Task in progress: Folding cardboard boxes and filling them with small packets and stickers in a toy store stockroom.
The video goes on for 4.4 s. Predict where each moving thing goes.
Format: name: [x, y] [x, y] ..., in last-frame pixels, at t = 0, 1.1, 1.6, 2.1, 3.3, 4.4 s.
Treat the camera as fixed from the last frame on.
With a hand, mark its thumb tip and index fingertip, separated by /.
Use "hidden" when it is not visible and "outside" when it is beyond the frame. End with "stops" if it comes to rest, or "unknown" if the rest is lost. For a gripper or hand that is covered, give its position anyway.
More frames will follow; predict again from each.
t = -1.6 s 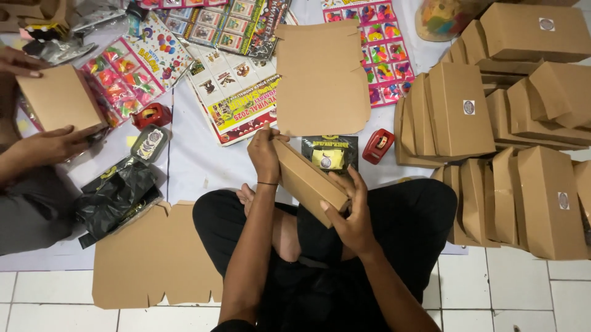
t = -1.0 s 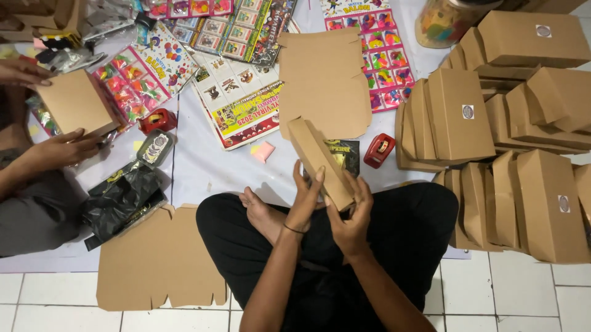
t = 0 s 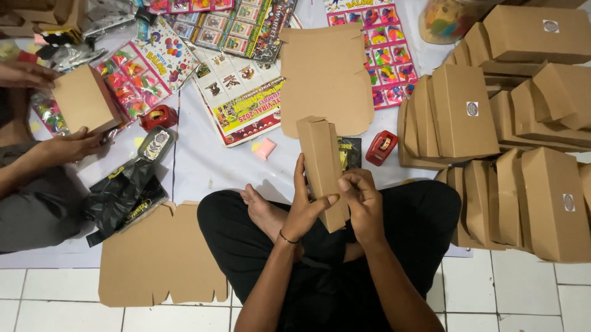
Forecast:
right hand: [342, 182]/[339, 183] [340, 183]/[337, 184] [339, 185]/[339, 184] [338, 186]/[339, 183] [341, 183]/[348, 172] [327, 188]/[344, 164]

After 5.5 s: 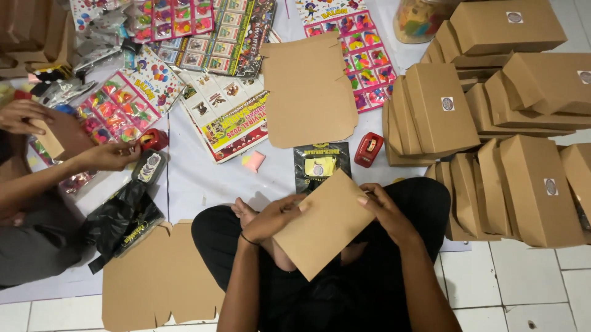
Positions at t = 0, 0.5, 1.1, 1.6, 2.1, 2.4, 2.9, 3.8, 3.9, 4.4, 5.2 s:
folded brown cardboard box: [324, 223] [352, 160] [308, 152] [290, 150] [291, 154] [292, 154] [292, 154] [317, 165] stops
small white sticker with round logo: [318, 170] hidden hidden hidden hidden hidden hidden [367, 159] [367, 158] [311, 181] [306, 181]
left hand: [299, 211]/[303, 199] [321, 185]/[298, 168] [278, 159]/[263, 162] [264, 162]/[253, 169] [266, 164]/[255, 171] [267, 164]/[256, 171] [268, 164]/[256, 171] [296, 172]/[275, 173] [293, 172]/[272, 167] [307, 183]/[308, 178] [309, 182]/[307, 176]
right hand: [362, 197]/[358, 188] [394, 178]/[393, 178] [361, 161]/[356, 158] [316, 173]/[322, 164] [322, 167]/[326, 161] [327, 170]/[331, 164] [331, 169]/[330, 164] [372, 156]/[374, 157] [372, 154]/[375, 154] [318, 177]/[318, 173] [318, 181]/[315, 180]

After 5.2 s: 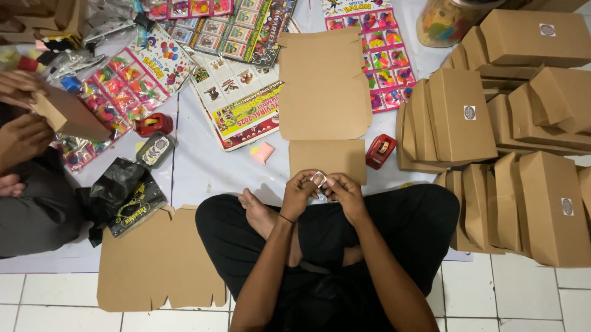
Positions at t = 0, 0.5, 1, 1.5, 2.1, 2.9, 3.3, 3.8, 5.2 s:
folded brown cardboard box: [327, 160] [327, 160] [327, 160] [327, 160] [327, 160] [327, 160] [327, 160] [327, 160] [308, 142]
small white sticker with round logo: [318, 179] [321, 181] [319, 180] [320, 182] [321, 184] [320, 178] [322, 180] [311, 176] [283, 160]
left hand: [320, 180]/[318, 173] [323, 182]/[323, 175] [320, 181]/[319, 174] [323, 184]/[320, 176] [324, 184]/[322, 177] [324, 182]/[318, 175] [322, 183]/[322, 184] [300, 176]/[305, 176] [278, 158]/[283, 163]
right hand: [329, 180]/[325, 178] [330, 181]/[327, 181] [330, 180]/[325, 180] [329, 181]/[326, 182] [330, 184]/[326, 183] [331, 182]/[328, 181] [326, 183]/[322, 181] [331, 178]/[328, 177] [341, 167]/[339, 166]

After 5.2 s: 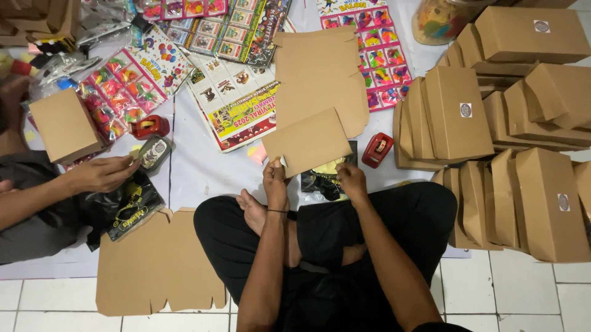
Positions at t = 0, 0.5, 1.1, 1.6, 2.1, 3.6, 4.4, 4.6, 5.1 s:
folded brown cardboard box: [307, 143] [315, 151] [326, 163] stops
small white sticker with round logo: [282, 161] [290, 164] [302, 170] [296, 172] [282, 172] [319, 185] [319, 181] [321, 183] [323, 178]
left hand: [277, 160]/[281, 164] [286, 162]/[286, 169] [300, 168]/[302, 179] [288, 172]/[291, 171] [273, 171]/[278, 172] [327, 191]/[324, 181] [311, 183]/[311, 172] stops
right hand: [340, 168]/[338, 166] [361, 165]/[359, 161] [363, 162]/[364, 160] [364, 165]/[364, 163] [361, 165]/[364, 164] [326, 178]/[324, 178] [325, 182]/[326, 174] [324, 180]/[326, 176] [330, 176]/[331, 173]

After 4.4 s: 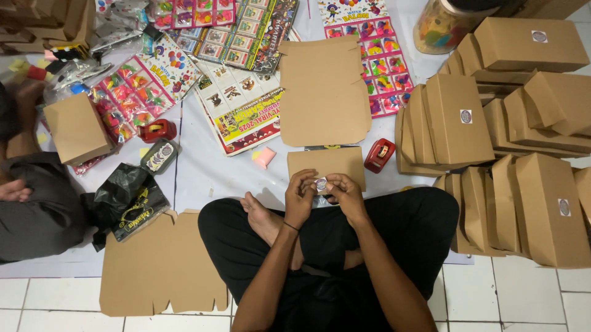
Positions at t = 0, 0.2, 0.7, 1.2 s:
right hand: [327, 186]/[328, 178] [327, 184]/[328, 180] [332, 179]/[333, 177] [329, 173]/[332, 171]

